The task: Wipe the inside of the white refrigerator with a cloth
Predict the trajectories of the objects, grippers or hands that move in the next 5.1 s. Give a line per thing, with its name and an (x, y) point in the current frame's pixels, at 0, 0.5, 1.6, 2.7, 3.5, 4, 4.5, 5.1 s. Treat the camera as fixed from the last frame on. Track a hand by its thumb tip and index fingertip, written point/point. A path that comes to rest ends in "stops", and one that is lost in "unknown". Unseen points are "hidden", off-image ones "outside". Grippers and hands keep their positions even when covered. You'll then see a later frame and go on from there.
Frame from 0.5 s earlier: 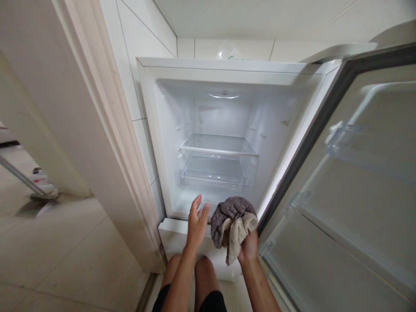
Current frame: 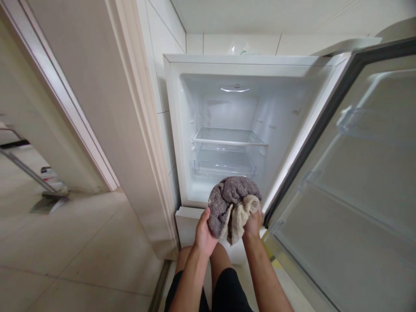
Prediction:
gray and beige patterned cloth: (233, 205) (212, 199) (239, 187) (207, 145) (210, 151) (214, 149) (237, 154) (227, 166)
left hand: (208, 207)/(217, 201) (235, 232)/(206, 196) (234, 202)/(227, 181) (206, 151)/(203, 145) (216, 150)/(213, 148) (218, 149)/(217, 147) (243, 154)/(242, 153) (228, 165)/(236, 167)

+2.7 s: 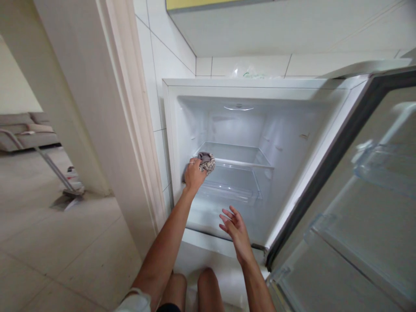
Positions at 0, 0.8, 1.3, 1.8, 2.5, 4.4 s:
gray and beige patterned cloth: (205, 163) (214, 166) (218, 165) (242, 172) (228, 186) hidden
left hand: (203, 169)/(202, 163) (219, 166)/(217, 164) (222, 164)/(221, 162) (249, 174)/(248, 172) (229, 186)/(238, 188) unknown
right hand: (225, 216)/(229, 207) (227, 199)/(235, 188) (220, 197)/(237, 187) stops

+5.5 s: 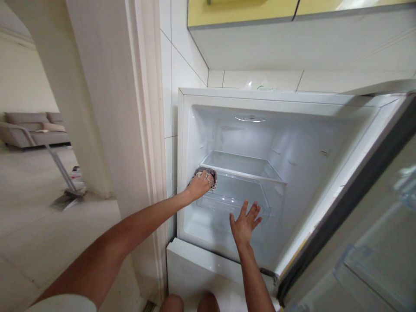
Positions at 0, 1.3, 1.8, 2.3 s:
gray and beige patterned cloth: (207, 178) (215, 158) (242, 167) (264, 175)
left hand: (208, 184)/(213, 182) (221, 159)/(221, 158) (244, 167)/(245, 161) (265, 176)/(267, 170)
right hand: (234, 213)/(247, 202) (240, 232)/(249, 224) unknown

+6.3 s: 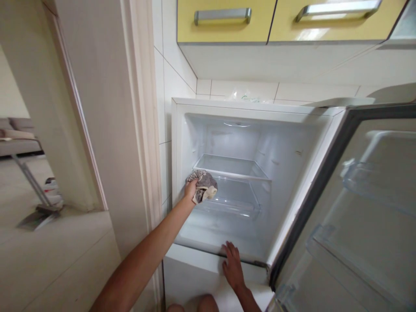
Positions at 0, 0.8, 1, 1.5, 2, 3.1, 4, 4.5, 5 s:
gray and beige patterned cloth: (206, 187) (210, 216) (213, 221) (206, 223) (192, 238) hidden (207, 136) (240, 136) (245, 149)
right hand: (227, 260)/(223, 245) (214, 255)/(231, 217) (209, 254)/(234, 215) (208, 233)/(230, 213) (199, 248)/(219, 223) unknown

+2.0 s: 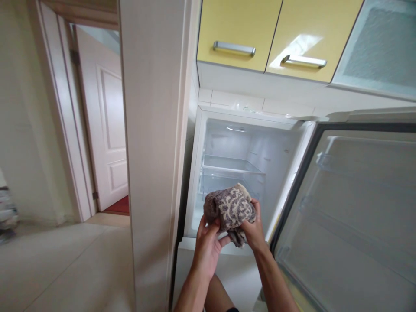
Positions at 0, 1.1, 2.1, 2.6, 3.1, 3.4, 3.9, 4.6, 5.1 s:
gray and beige patterned cloth: (229, 211) hidden (209, 138) (237, 139) (239, 150) (224, 144) (209, 150) (209, 155) (215, 156)
left hand: (220, 218)/(216, 210) (206, 167)/(193, 157) (199, 164)/(191, 154) (199, 164)/(191, 154) (199, 164)/(190, 155) (199, 164)/(191, 155) (198, 165)/(190, 156) (198, 165)/(188, 156) (198, 166)/(186, 157)

